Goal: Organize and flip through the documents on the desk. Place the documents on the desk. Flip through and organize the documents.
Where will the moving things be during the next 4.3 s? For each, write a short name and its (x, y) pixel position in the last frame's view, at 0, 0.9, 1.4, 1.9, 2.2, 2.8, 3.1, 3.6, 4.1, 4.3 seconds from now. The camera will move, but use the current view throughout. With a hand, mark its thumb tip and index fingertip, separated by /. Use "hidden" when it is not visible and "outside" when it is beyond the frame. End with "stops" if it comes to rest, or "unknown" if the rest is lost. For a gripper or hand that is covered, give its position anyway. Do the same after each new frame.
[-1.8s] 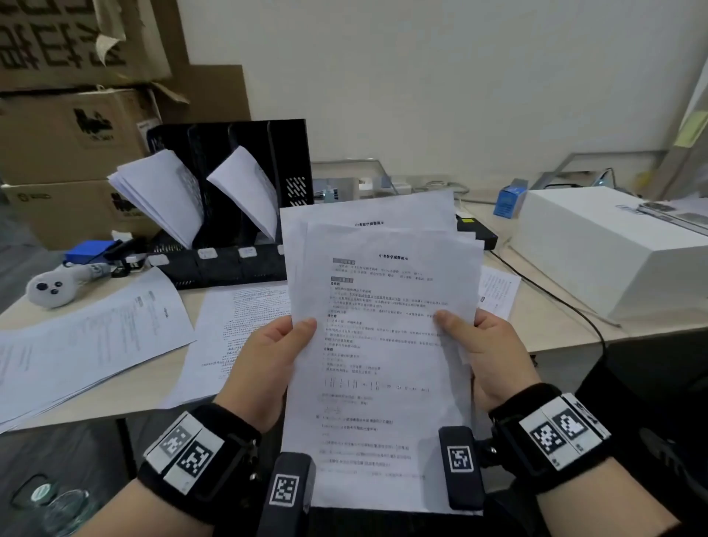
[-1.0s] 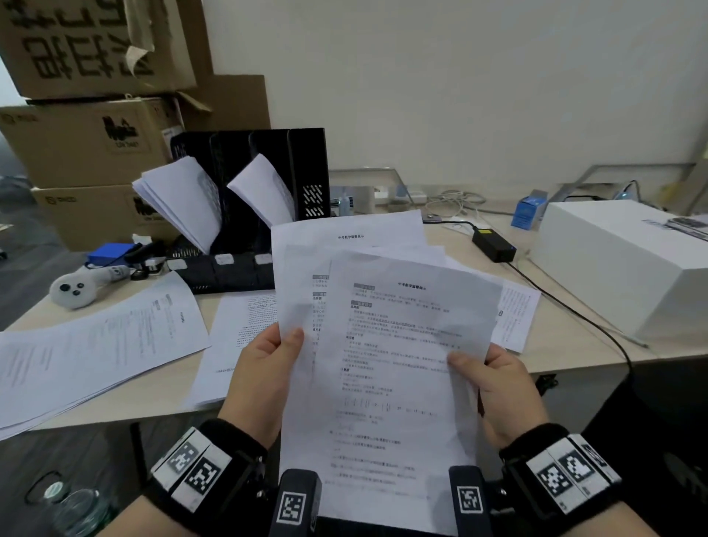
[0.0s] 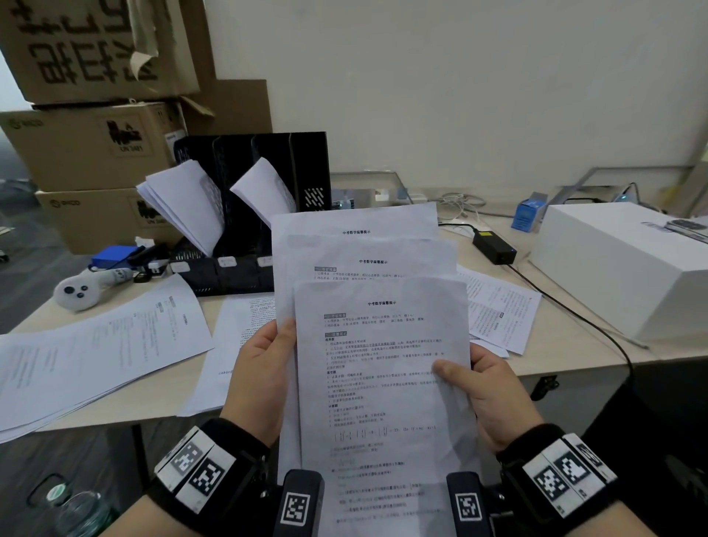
sheaf of printed math worksheets: (378, 376) (378, 377) (355, 372) (283, 311) (227, 353) (120, 337) (98, 345) (117, 345) stops
left hand: (294, 318)/(316, 321) (290, 328)/(310, 315) (270, 336)/(281, 320) (178, 357)/(178, 328) (91, 379)/(105, 365) outside outside (27, 355)/(36, 336) (303, 351)/(315, 353) (379, 362)/(391, 353)
right hand: (436, 365)/(429, 351) (433, 369)/(425, 349) (403, 353)/(395, 339) (300, 330)/(292, 332) (244, 345)/(230, 334) (104, 358)/(104, 347) (94, 368)/(92, 388) (98, 363)/(87, 381) (358, 341)/(351, 355) (445, 342)/(441, 350)

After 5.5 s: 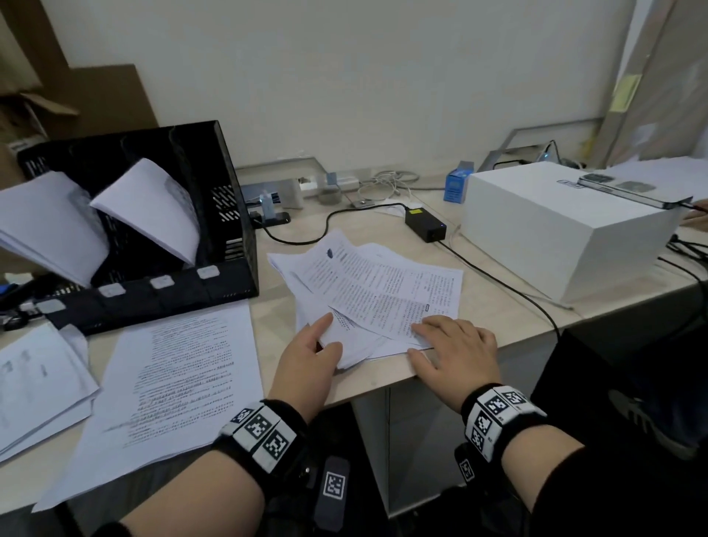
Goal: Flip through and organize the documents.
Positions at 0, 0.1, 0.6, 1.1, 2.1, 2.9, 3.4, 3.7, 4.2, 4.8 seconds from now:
two-column printed sheet with dark oval logo: (376, 290) (379, 293) (386, 300) (376, 302) (403, 251) (410, 313) (399, 314) (381, 295) (332, 281) (272, 263)
thin pile of printed text pages: (171, 387) (171, 387) (171, 387) (171, 387) (171, 387) (171, 387) (171, 387) (171, 387) (171, 387) (172, 407)
left hand: (334, 343)/(326, 312) (333, 344)/(325, 312) (333, 355)/(319, 301) (346, 350)/(344, 342) (338, 348)/(354, 334) (339, 313)/(359, 344) (317, 327)/(307, 313) (292, 363)/(301, 324) (208, 392)/(221, 326) (65, 404)/(70, 395)
right hand: (413, 351)/(413, 329) (414, 351)/(413, 329) (435, 357)/(413, 339) (445, 332)/(432, 326) (470, 295)/(456, 284) (507, 332)/(513, 328) (490, 349)/(487, 341) (479, 325)/(480, 320) (342, 312)/(338, 311) (264, 291)/(249, 290)

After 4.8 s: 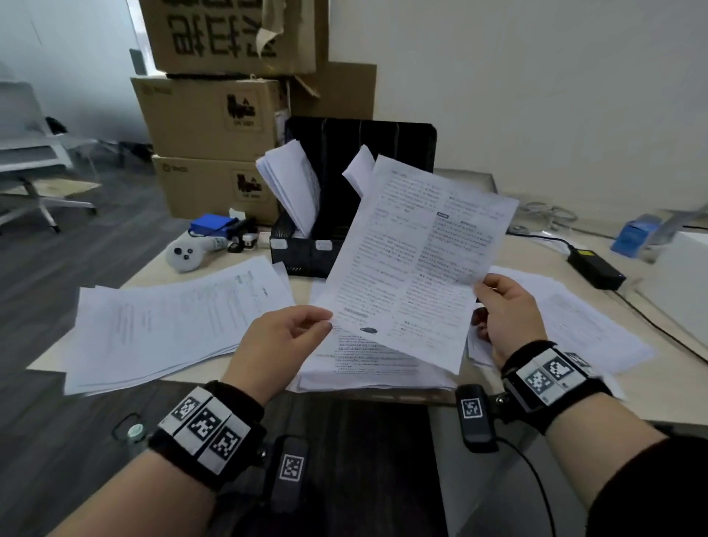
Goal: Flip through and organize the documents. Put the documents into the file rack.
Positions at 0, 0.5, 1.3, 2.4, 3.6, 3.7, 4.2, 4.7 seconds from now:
two-column printed sheet with dark oval logo: (418, 260) (399, 243) (478, 242) (493, 243) (477, 157) (461, 154) (399, 142) (385, 166)
thin pile of printed text pages: (371, 357) (368, 348) (372, 332) (360, 326) (374, 332) stops
left hand: (328, 324)/(335, 319) (307, 305)/(314, 306) (348, 383)/(351, 374) (295, 321)/(308, 276) (358, 335)/(358, 348) (362, 314)/(369, 314) (364, 217)/(372, 207) (370, 207)/(366, 176)
right hand: (476, 286)/(469, 281) (453, 269)/(445, 264) (515, 287)/(510, 278) (524, 303)/(522, 290) (510, 209)/(506, 200) (494, 198)/(490, 193) (435, 164)/(427, 158) (405, 181)/(401, 171)

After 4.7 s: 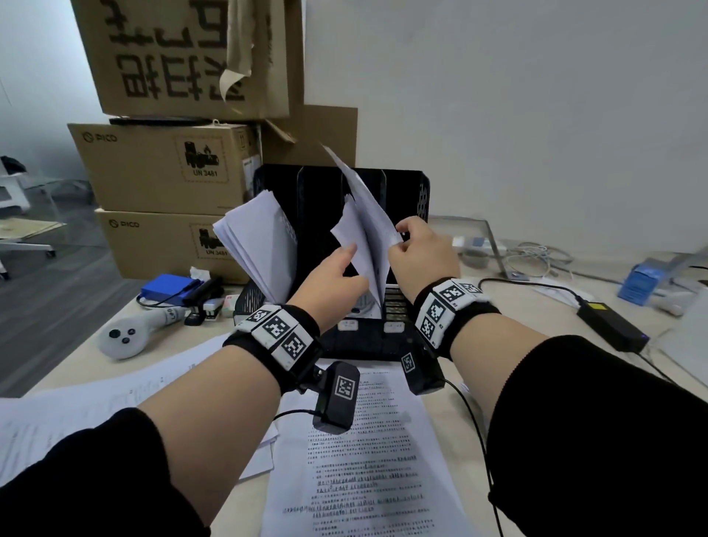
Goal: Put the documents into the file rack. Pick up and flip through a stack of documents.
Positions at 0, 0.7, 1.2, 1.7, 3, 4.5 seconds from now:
two-column printed sheet with dark oval logo: (374, 221) (361, 240) (358, 245) stops
thick stack of dense text documents: hidden hidden hidden (613, 438) outside (613, 448)
left hand: (359, 279)/(353, 238) (368, 282)/(367, 241) (440, 349)/(454, 339) (544, 465)/(544, 434) (632, 462)/(631, 426) (494, 417)/(511, 430)
right hand: (400, 245)/(394, 232) (374, 287)/(383, 273) (496, 371)/(490, 385) (689, 489)/(673, 465) outside (675, 478)/(660, 468)

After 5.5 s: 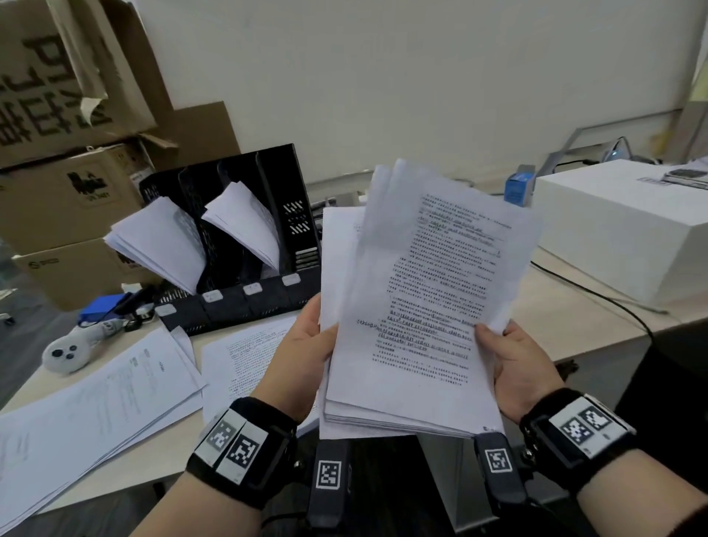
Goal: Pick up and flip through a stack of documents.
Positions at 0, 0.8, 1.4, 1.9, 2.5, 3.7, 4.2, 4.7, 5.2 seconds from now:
thick stack of dense text documents: (426, 301) (418, 313) (408, 312) (406, 320) (435, 267) (415, 224) (428, 242) (426, 283) (414, 269)
thin pile of printed text pages: (238, 365) (238, 365) (238, 365) (238, 365) (238, 365) (238, 365) (319, 369) (308, 383) (308, 383)
left hand: (352, 325)/(352, 292) (333, 304)/(351, 305) (328, 299)/(345, 296) (360, 296)/(318, 259) (390, 287)/(389, 261) (384, 254)/(383, 243) (354, 278)/(354, 255) (355, 304)/(356, 284) (325, 252)/(336, 257)
right hand: (474, 330)/(463, 311) (471, 332)/(463, 322) (497, 333)/(486, 318) (464, 322)/(457, 313) (487, 279)/(482, 267) (472, 281)/(469, 272) (509, 260)/(503, 251) (501, 275)/(494, 273) (490, 265)/(493, 249)

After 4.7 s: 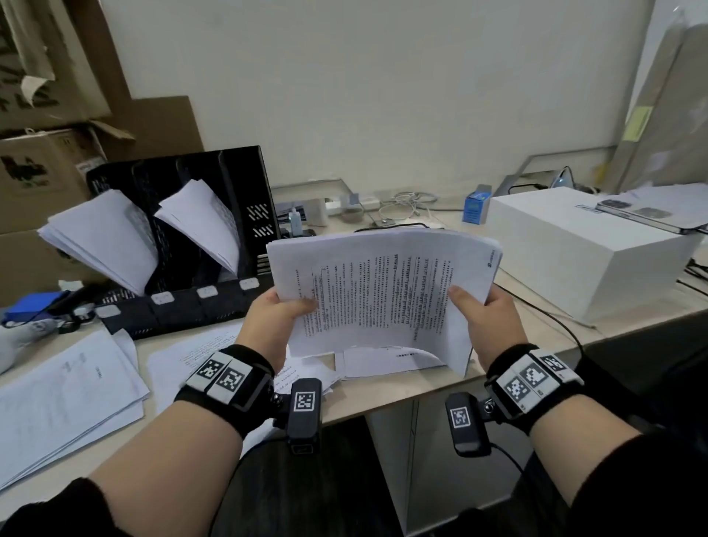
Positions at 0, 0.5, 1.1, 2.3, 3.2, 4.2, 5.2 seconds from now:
thick stack of dense text documents: (382, 293) (370, 279) (275, 272) (276, 327) (307, 313) (347, 319) (340, 325)
left hand: (312, 312)/(314, 291) (283, 258)/(293, 264) (188, 176)/(211, 184) (197, 351)/(214, 356) (201, 345)/(231, 345) (262, 326)/(284, 340) (240, 347)/(239, 332)
right hand: (451, 288)/(445, 286) (441, 279)/(444, 264) (314, 238)/(293, 209) (309, 327)/(306, 332) (348, 342)/(343, 336) (387, 355)/(381, 354) (380, 356)/(363, 355)

